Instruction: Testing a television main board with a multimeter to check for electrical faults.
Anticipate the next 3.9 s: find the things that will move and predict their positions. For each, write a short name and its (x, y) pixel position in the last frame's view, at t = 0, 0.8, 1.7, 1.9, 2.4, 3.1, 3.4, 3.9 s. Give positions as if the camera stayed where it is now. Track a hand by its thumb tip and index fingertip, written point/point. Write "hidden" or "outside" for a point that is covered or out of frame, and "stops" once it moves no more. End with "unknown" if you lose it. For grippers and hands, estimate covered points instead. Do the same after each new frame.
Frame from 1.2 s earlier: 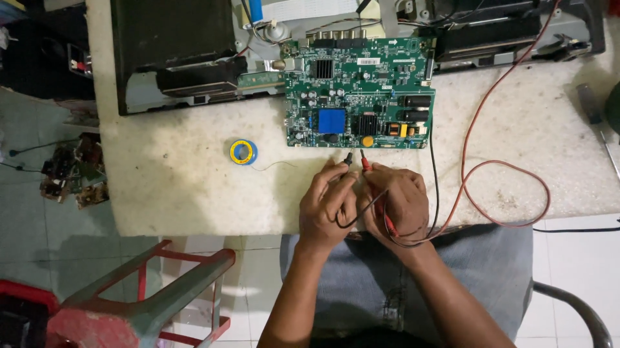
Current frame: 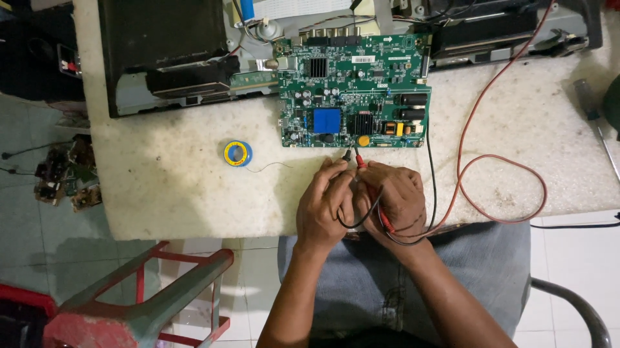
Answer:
left hand: (351, 184)/(355, 174) (348, 180)/(355, 165) (346, 182)/(353, 167) (350, 201)/(352, 166) (351, 182)/(352, 171) stops
right hand: (360, 187)/(359, 175) (372, 191)/(368, 175) (368, 188)/(368, 175) (362, 186)/(359, 182) (362, 183)/(358, 177) (364, 185)/(359, 176) (365, 189)/(361, 179) (363, 187)/(366, 186)

